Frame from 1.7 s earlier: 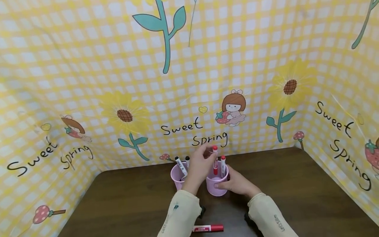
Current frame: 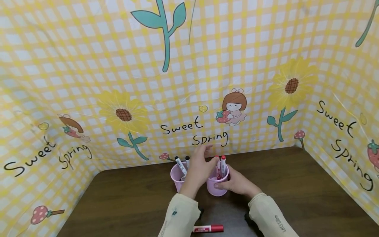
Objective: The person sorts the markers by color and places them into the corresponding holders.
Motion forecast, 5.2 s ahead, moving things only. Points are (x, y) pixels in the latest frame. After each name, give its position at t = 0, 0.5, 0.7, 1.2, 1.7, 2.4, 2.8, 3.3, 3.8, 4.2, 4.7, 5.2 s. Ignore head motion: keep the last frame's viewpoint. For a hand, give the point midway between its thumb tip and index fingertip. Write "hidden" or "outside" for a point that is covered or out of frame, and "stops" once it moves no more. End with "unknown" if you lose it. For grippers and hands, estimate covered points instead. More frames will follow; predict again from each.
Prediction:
red and white marker: (202, 228) (202, 228) (202, 228) (201, 229) (202, 226) (202, 209) (207, 185) (209, 163) (213, 169) stops
left hand: (209, 151) (187, 204) (180, 221) (177, 231) (180, 224) (195, 198) (200, 171) (203, 151) (207, 156) stops

